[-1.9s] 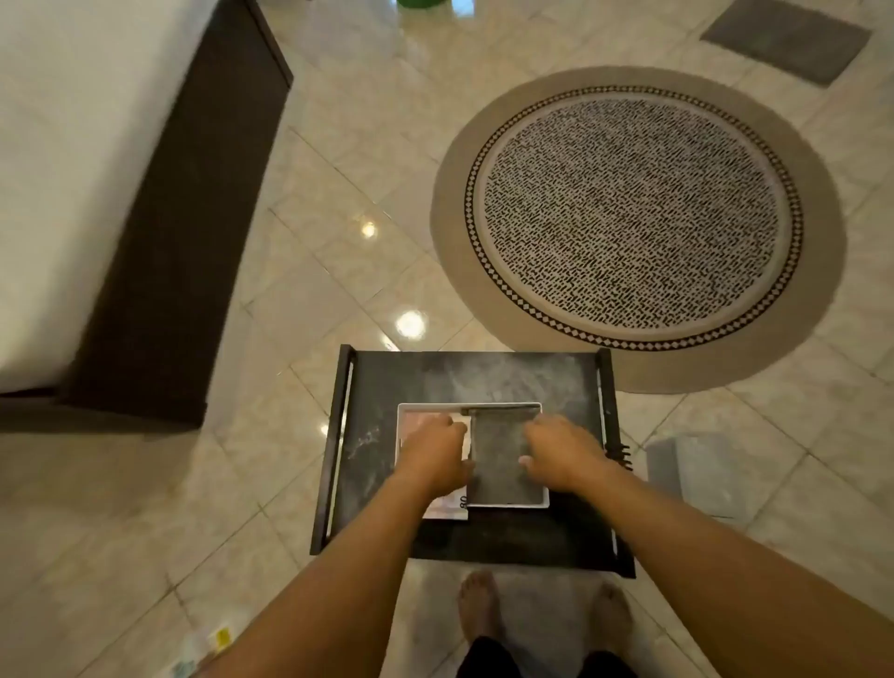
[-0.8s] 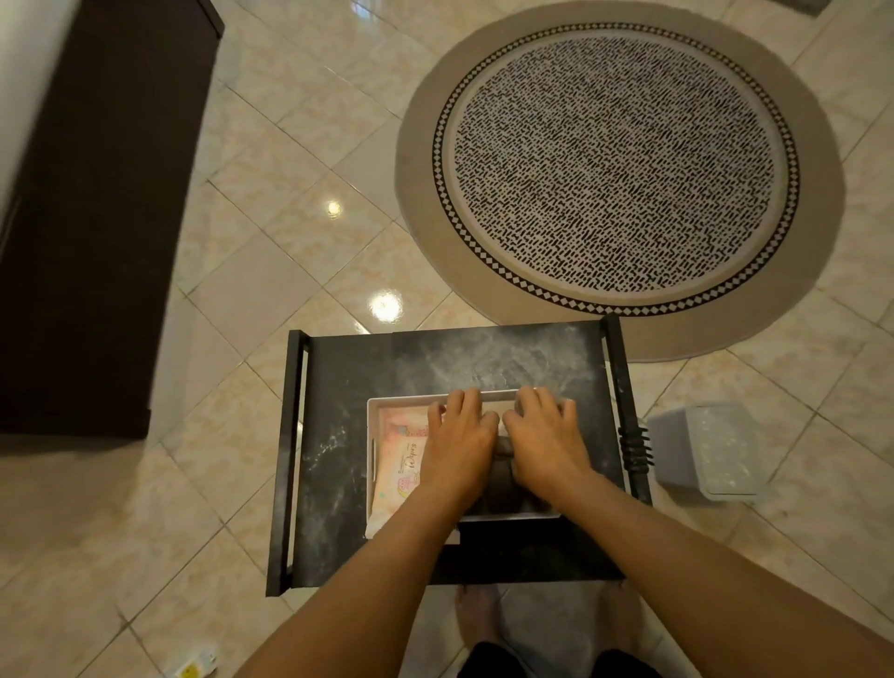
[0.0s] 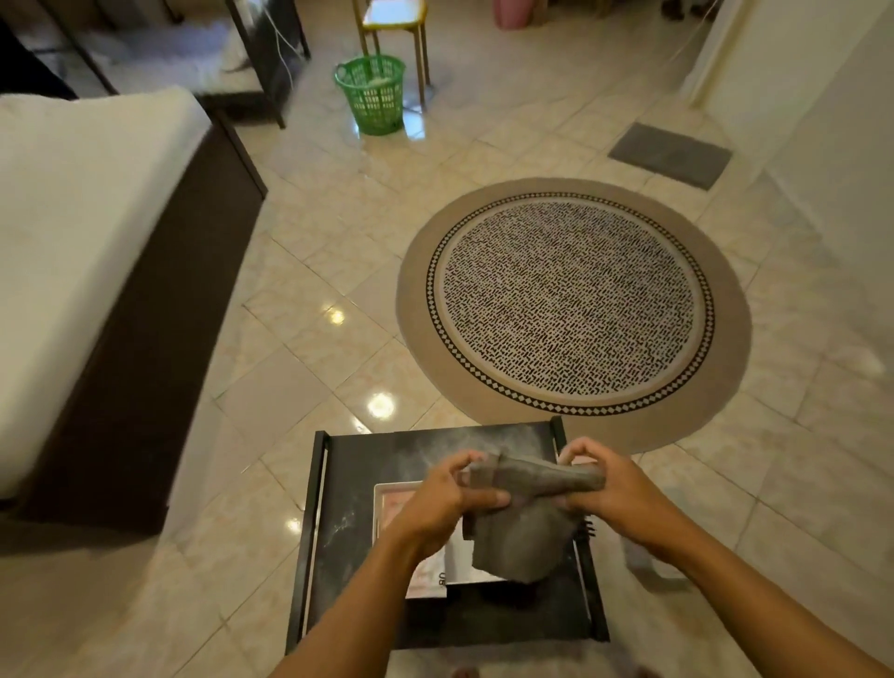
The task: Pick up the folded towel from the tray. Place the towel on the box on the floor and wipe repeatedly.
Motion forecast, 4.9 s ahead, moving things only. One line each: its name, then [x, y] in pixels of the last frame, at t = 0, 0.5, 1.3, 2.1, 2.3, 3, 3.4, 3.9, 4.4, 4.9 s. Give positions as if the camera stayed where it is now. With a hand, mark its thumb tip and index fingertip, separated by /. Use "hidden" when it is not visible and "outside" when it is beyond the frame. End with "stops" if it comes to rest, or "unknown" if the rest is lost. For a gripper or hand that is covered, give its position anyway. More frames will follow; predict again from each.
folded gray towel: [528, 510] [693, 533] [688, 542] [647, 549] [657, 553] [646, 550] [639, 546] [636, 546] stops
small gray lidded plastic box: [657, 556] [657, 556] [657, 556] [657, 556] [657, 556] [645, 544] [638, 543] stops
left hand: [509, 497]/[502, 469] [685, 511]/[632, 477] [665, 528]/[664, 500] [638, 545]/[626, 511] [669, 556]/[659, 516] [671, 561]/[662, 526] [666, 553]/[660, 520] [659, 549]/[651, 513] [653, 549]/[645, 518] [659, 550]/[653, 519]
right hand: [554, 502]/[558, 471] [714, 499]/[707, 470] [710, 542]/[697, 496] [678, 560]/[673, 515] [680, 559]/[676, 514] [671, 555]/[664, 508] [666, 556]/[658, 507] stops

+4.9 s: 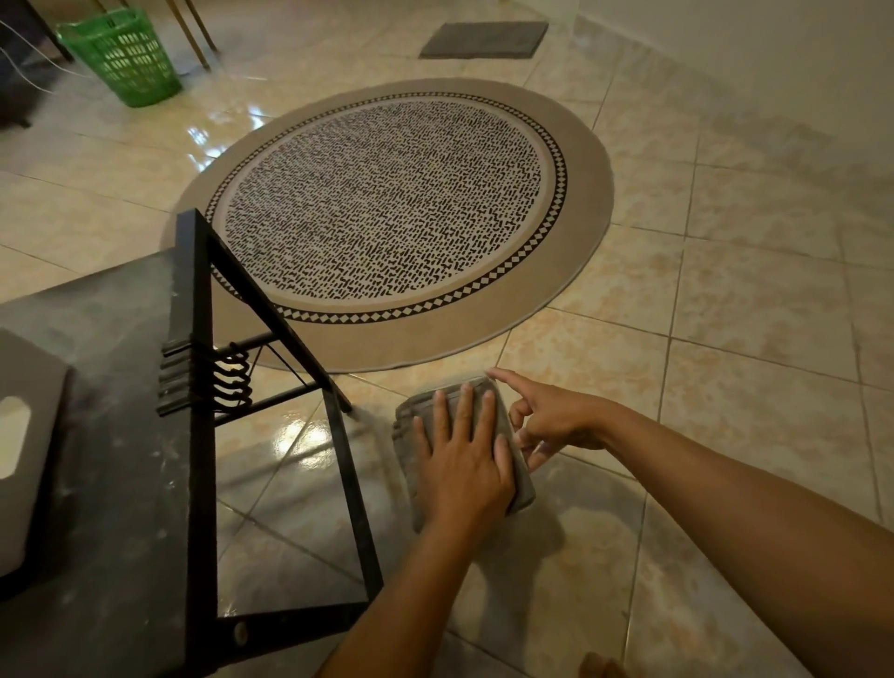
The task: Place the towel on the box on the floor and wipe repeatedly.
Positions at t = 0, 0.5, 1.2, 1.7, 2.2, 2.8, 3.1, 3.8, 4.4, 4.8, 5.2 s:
folded gray towel: [462, 452] [461, 453] [434, 442] [436, 470] [456, 488] [462, 473] [450, 474] [451, 456] [438, 435] stops
small gray lidded plastic box: [475, 446] [475, 448] [471, 449] [469, 452] [469, 450] [463, 446] [466, 448] [461, 453] [457, 445] stops
left hand: [502, 432]/[482, 385] [501, 430]/[482, 383] [460, 416]/[439, 373] [472, 455]/[445, 407] [491, 489]/[467, 429] [508, 468]/[500, 415] [492, 473]/[479, 421] [494, 449]/[481, 398] [474, 418]/[458, 372] [474, 412]/[461, 370] [478, 411]/[463, 369]
right hand: [520, 442]/[485, 365] [518, 443]/[485, 367] [510, 448]/[479, 371] [510, 448]/[478, 371] [514, 453]/[486, 372] [517, 461]/[479, 376] [517, 461]/[483, 377] [513, 463]/[483, 378] [494, 443]/[477, 368] [498, 445]/[475, 372] [500, 451]/[481, 373]

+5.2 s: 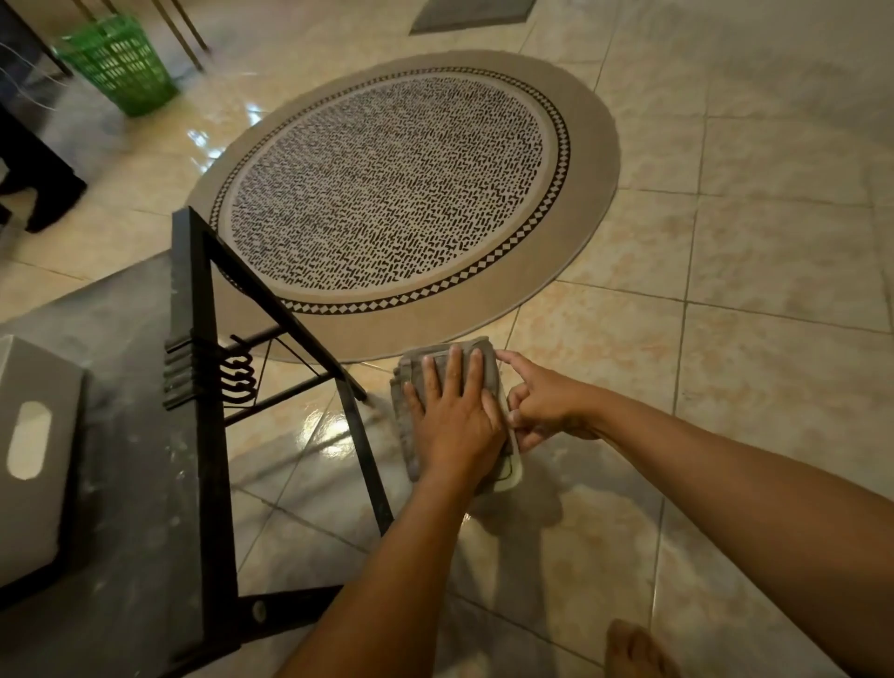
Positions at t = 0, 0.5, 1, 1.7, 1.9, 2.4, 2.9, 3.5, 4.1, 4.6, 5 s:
folded gray towel: [450, 412] [463, 415] [454, 422] [457, 429] [473, 439] [464, 411] [471, 441] [470, 453] [462, 440] [452, 439] [444, 436]
small gray lidded plastic box: [468, 422] [466, 416] [476, 404] [478, 407] [475, 402] [473, 407] [470, 401] [474, 404] [471, 399] [476, 388] [497, 411]
left hand: [489, 384]/[471, 344] [499, 393]/[482, 348] [477, 411]/[450, 363] [500, 416]/[466, 369] [518, 436]/[488, 385] [504, 399]/[490, 350] [516, 426]/[497, 376] [509, 442]/[486, 387] [518, 431]/[488, 380] [504, 439]/[498, 391] [493, 415]/[489, 370]
right hand: [513, 423]/[491, 346] [516, 422]/[498, 345] [515, 398]/[494, 336] [519, 402]/[497, 339] [522, 398]/[498, 334] [520, 402]/[494, 338] [525, 403]/[495, 338] [517, 400]/[496, 339] [511, 409]/[503, 346] [520, 342]/[506, 342] [547, 388]/[532, 361]

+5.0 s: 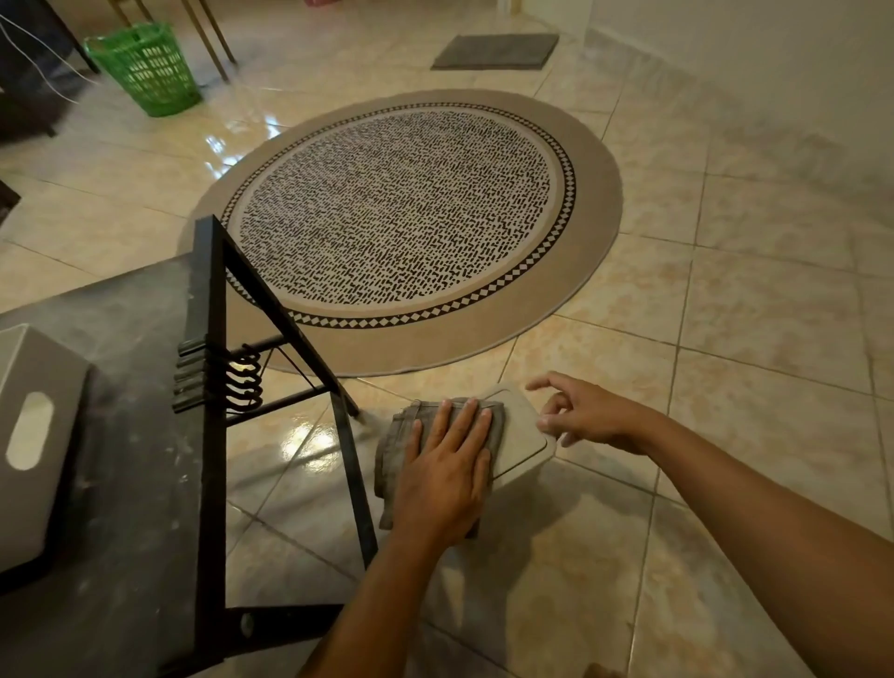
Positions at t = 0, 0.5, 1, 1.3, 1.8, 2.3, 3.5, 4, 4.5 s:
folded gray towel: [436, 464] [439, 462] [421, 449] [454, 448] [467, 448] [456, 448] [443, 439] [463, 438] [472, 429]
small gray lidded plastic box: [489, 443] [479, 450] [474, 444] [465, 440] [454, 454] [443, 444] [491, 427] [508, 421] [503, 423]
left hand: [485, 447]/[485, 402] [498, 435]/[487, 394] [460, 431]/[439, 389] [502, 434]/[490, 386] [518, 439]/[511, 391] [495, 429]/[488, 383] [480, 416]/[462, 373] [500, 420]/[487, 374] [512, 404]/[501, 362]
right hand: [539, 425]/[526, 397] [532, 432]/[522, 384] [527, 436]/[509, 390] [525, 440]/[506, 387] [532, 443]/[498, 393] [521, 453]/[495, 396] [554, 434]/[534, 382] [574, 426]/[554, 377] [569, 429]/[548, 379]

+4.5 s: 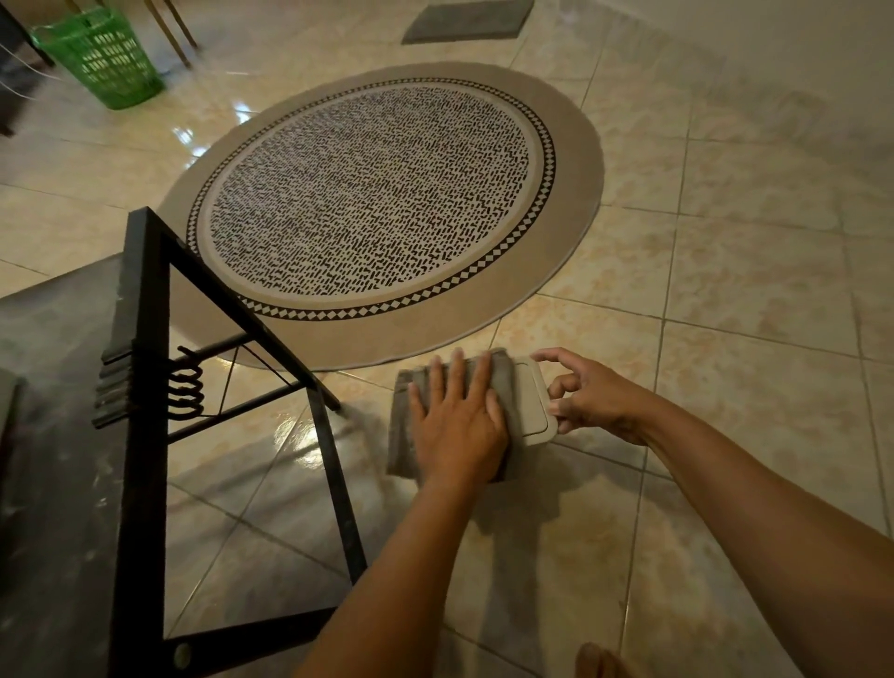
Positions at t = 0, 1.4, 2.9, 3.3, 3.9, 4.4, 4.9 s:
folded gray towel: [451, 417] [477, 425] [454, 414] [452, 416] [452, 409] [465, 402] [476, 428]
small gray lidded plastic box: [485, 408] [467, 422] [479, 405] [484, 417] stops
left hand: [491, 388]/[478, 345] [518, 388]/[505, 346] [495, 415]/[493, 369] [492, 395]/[475, 349] [479, 382]/[464, 346] [515, 398]/[501, 353] [523, 426]/[506, 375]
right hand: [552, 410]/[529, 360] [542, 416]/[515, 364] [538, 370]/[524, 357] [524, 432]/[506, 381] [518, 417]/[503, 353] [531, 408]/[514, 356] [523, 414]/[497, 361]

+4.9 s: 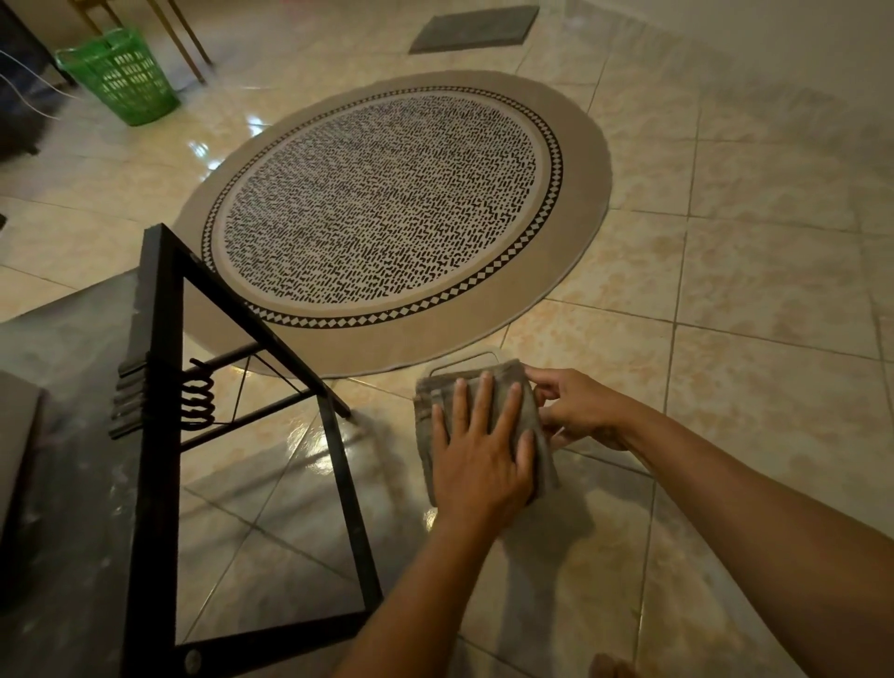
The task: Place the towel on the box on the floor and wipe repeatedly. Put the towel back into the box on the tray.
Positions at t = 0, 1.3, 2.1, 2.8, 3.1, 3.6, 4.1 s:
folded gray towel: [482, 433] [471, 457] [470, 422] [389, 392] [365, 357] hidden outside
small gray lidded plastic box: [483, 419] [475, 417] [479, 431] [483, 443] stops
left hand: [529, 431]/[512, 380] [517, 437]/[487, 391] [469, 388]/[411, 363] [418, 399]/[407, 393] [364, 325]/[346, 322] outside outside
right hand: [529, 418]/[502, 365] [525, 417]/[502, 362] [518, 419]/[496, 361] [515, 395]/[512, 357] [392, 280]/[401, 238] outside outside

